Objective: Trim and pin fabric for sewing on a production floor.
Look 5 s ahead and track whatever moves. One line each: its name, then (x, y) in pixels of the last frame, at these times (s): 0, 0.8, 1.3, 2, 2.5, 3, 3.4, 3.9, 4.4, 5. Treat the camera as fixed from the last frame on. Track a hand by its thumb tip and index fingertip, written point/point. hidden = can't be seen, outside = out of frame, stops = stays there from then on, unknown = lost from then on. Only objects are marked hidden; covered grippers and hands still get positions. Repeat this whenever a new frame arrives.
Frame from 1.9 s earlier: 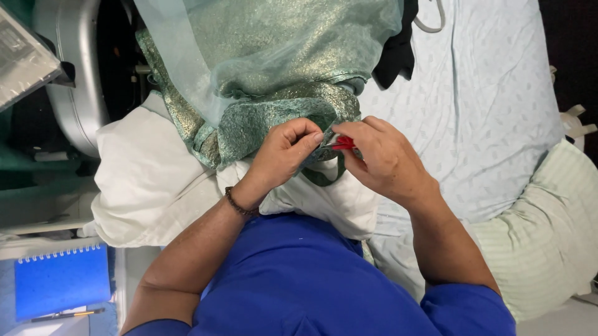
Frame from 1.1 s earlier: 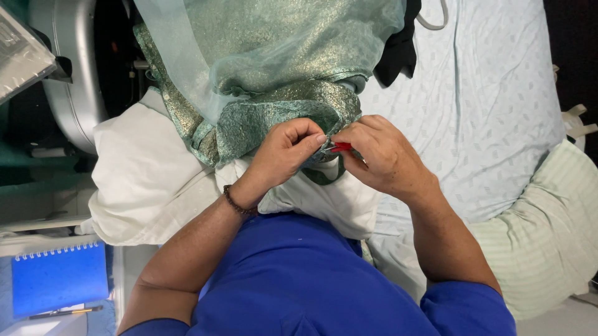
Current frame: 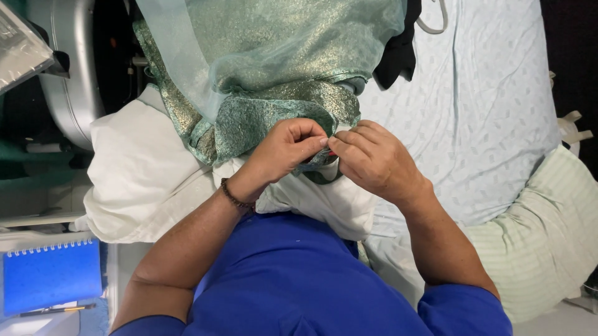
red thread snips: (334, 153) (348, 170) (350, 169) (351, 175) (364, 150) (344, 146) (339, 148) (336, 151) (356, 153) (349, 169)
left hand: (328, 139)/(328, 145) (324, 133)/(324, 140) (319, 139)/(317, 145) (317, 132)/(321, 137) (323, 139)/(324, 144) stops
right hand: (340, 145)/(332, 142) (338, 144)/(333, 146) (345, 143)/(340, 151) (345, 147)/(340, 155) (354, 144)/(355, 139) (343, 132)/(338, 134) (338, 135)/(335, 139) (336, 139)/(332, 140) (339, 148)/(340, 139) (340, 146)/(336, 154)

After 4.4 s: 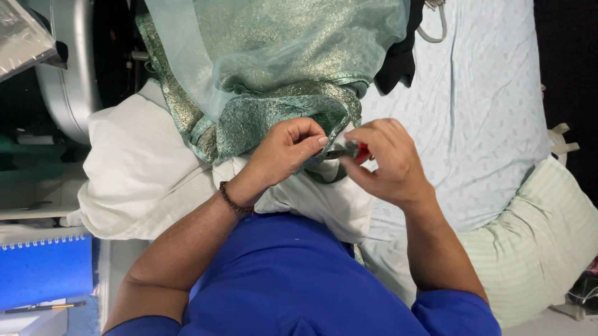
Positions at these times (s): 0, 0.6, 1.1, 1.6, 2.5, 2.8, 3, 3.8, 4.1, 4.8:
red thread snips: (360, 152) (352, 169) (352, 175) (361, 147) (351, 150) stops
right hand: (343, 147)/(344, 138) (343, 146)/(340, 154) (344, 151)/(342, 160) (349, 149)/(347, 133) (357, 141)/(347, 142) (358, 141)/(346, 142) (357, 142)/(347, 142) (354, 141)/(344, 140) stops

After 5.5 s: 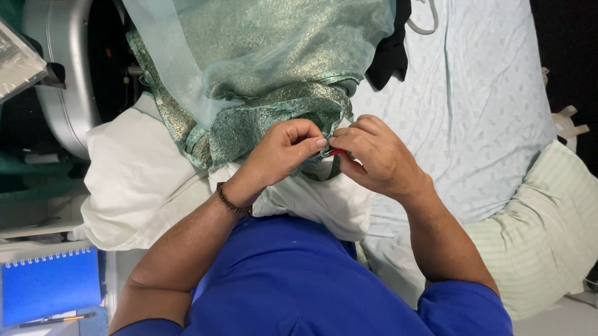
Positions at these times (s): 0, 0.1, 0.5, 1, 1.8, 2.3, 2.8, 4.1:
red thread snips: (338, 152) (337, 152) (332, 153) (348, 169) (348, 168) (352, 175) (366, 158) (341, 153)
left hand: (325, 141)/(323, 149) (325, 140)/(323, 148) (325, 140)/(323, 147) (322, 137)/(322, 145) (322, 152)/(320, 155) (313, 137)/(316, 141) (320, 141)/(321, 146) (326, 145)/(326, 150)
right hand: (339, 143)/(331, 143) (340, 143)/(331, 143) (340, 142)/(330, 142) (333, 145)/(331, 144) (341, 142)/(336, 150) (345, 148)/(340, 159) (351, 141)/(348, 141) (345, 139)/(337, 146)

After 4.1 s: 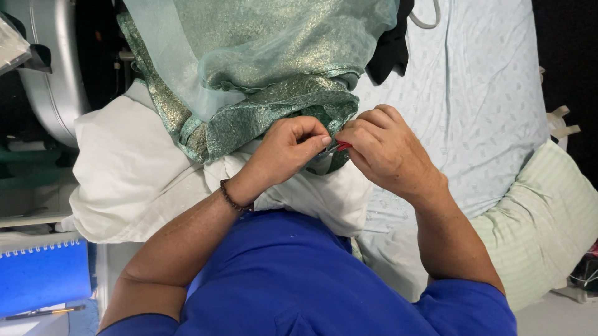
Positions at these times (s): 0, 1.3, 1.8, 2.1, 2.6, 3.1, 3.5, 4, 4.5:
red thread snips: (344, 147) (349, 166) (353, 168) (355, 164) (358, 170) (367, 146) (354, 148) (351, 148) (347, 150)
left hand: (328, 139)/(328, 144) (326, 138)/(326, 141) (316, 134)/(316, 139) (329, 156)/(324, 156) (317, 131)/(318, 135) (328, 139)/(327, 144) (327, 141)/(328, 146) stops
right hand: (349, 133)/(340, 140) (341, 139)/(339, 143) (344, 146)/(342, 154) (348, 142)/(343, 151) (350, 148)/(349, 156) (369, 139)/(358, 133) (357, 141)/(350, 141) (357, 138)/(350, 136) (349, 142)/(345, 141)

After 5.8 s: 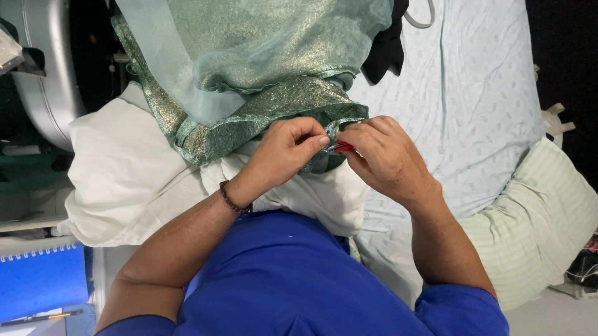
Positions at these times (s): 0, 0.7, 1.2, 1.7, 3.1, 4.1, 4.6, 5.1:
red thread snips: (343, 147) (336, 150) (350, 171) (352, 168) (346, 147) stops
left hand: (325, 137)/(325, 143) (326, 138)/(326, 144) (323, 132)/(324, 136) (332, 151)/(329, 148) (327, 142)/(328, 146) stops
right hand: (342, 141)/(339, 138) (340, 142)/(336, 141) (346, 150)/(341, 154) (351, 147)/(345, 152) (358, 133)/(340, 130) (352, 137)/(342, 139) stops

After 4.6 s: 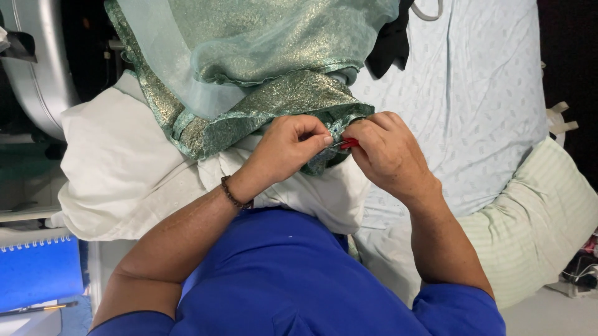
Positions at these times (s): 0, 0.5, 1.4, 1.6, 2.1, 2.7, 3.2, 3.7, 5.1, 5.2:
red thread snips: (349, 144) (347, 145) (345, 145) (345, 145) (345, 147) (364, 148) (343, 164) (350, 161) (357, 155) (358, 156)
left hand: (328, 138)/(328, 143) (329, 139)/(329, 145) (329, 138)/(328, 145) (327, 139)/(327, 145) (328, 139)/(328, 145) (325, 140)/(325, 146) (324, 139)/(325, 145) (324, 135)/(326, 140) (326, 156)/(340, 139) (325, 157)/(341, 141)
right hand: (356, 135)/(346, 135) (353, 135)/(344, 136) (351, 135)/(341, 136) (352, 135)/(342, 136) (350, 137)/(341, 138) (355, 143)/(353, 137) (344, 154)/(338, 152) (340, 156)/(334, 143) (342, 163)/(342, 142) (344, 163)/(344, 141)

